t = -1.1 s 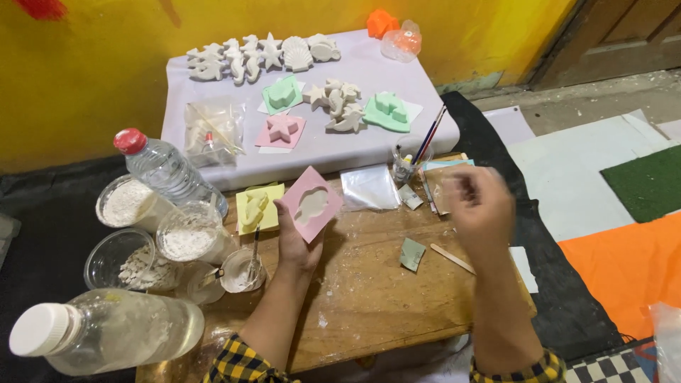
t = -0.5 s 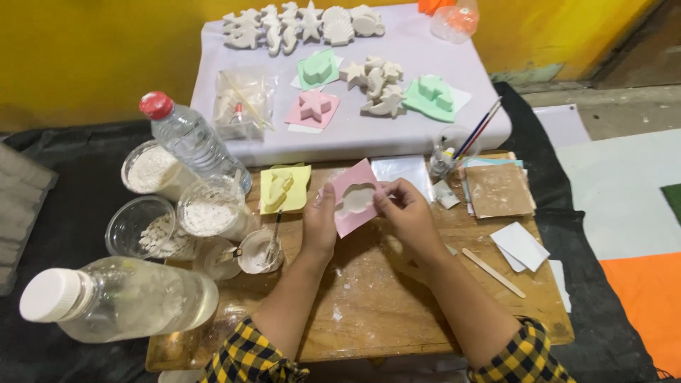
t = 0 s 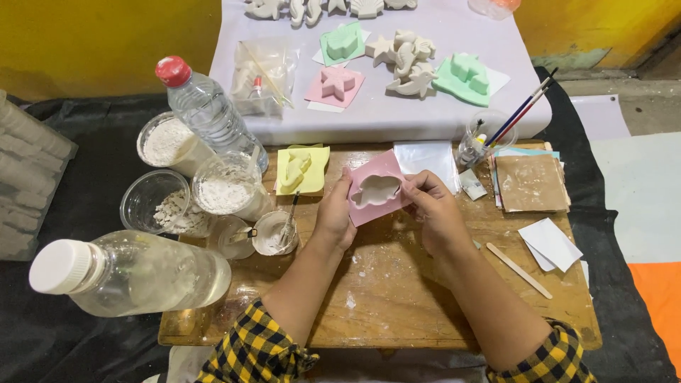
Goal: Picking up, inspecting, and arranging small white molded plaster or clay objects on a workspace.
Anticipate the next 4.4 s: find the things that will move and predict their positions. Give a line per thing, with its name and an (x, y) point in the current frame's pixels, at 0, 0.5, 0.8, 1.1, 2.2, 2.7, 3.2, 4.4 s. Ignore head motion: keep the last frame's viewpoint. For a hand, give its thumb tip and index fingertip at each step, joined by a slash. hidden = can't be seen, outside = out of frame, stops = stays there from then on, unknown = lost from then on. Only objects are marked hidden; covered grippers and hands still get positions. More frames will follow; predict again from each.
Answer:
pink silicone fish mold: (376, 188) (377, 188) (378, 187) (399, 176) (404, 168) (408, 169) (411, 166) (427, 186)
white plaster fish: (378, 190) (379, 192) (382, 194) (384, 179) (367, 169) (364, 172) (365, 171) (370, 179)
left hand: (344, 177)/(361, 179) (349, 171)/(371, 176) (351, 171)/(375, 176) (359, 169)/(356, 156) (374, 181)/(363, 154) (363, 176)/(358, 151) (355, 177)/(357, 155) (351, 175)/(368, 157)
right hand: (400, 186)/(405, 196) (406, 183)/(410, 192) (407, 185)/(410, 193) (415, 177)/(419, 185) (390, 195)/(403, 183) (404, 187)/(409, 187) (414, 182)/(418, 177) (425, 193)/(426, 169)

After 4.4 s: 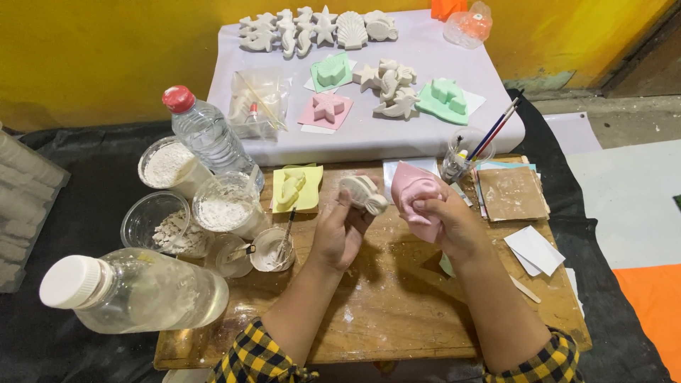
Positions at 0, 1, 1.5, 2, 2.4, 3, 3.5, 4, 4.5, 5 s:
pink silicone fish mold: (416, 198) (412, 200) (410, 204) (408, 200) (409, 201) (384, 151) (282, 173) (300, 185) stops
white plaster fish: (363, 194) (384, 220) (388, 220) (386, 218) (386, 218) (366, 205) (366, 202) (365, 198) (386, 193) (360, 198)
left hand: (344, 190)/(360, 173) (376, 209)/(390, 203) (382, 210)/(397, 204) (380, 209)/(394, 201) (381, 207)/(394, 198) (356, 191)/(365, 187) (361, 197)/(366, 189) (361, 191)/(363, 177) (376, 203)/(377, 183) (356, 199)/(357, 176)
right hand: (414, 205)/(414, 182) (419, 201)/(425, 170) (420, 202)/(427, 176) (411, 188)/(424, 167) (413, 184)/(432, 169) (404, 171)/(414, 170) (295, 186)/(294, 177) (381, 207)/(377, 194) (390, 210)/(394, 198) (474, 216)/(471, 206)

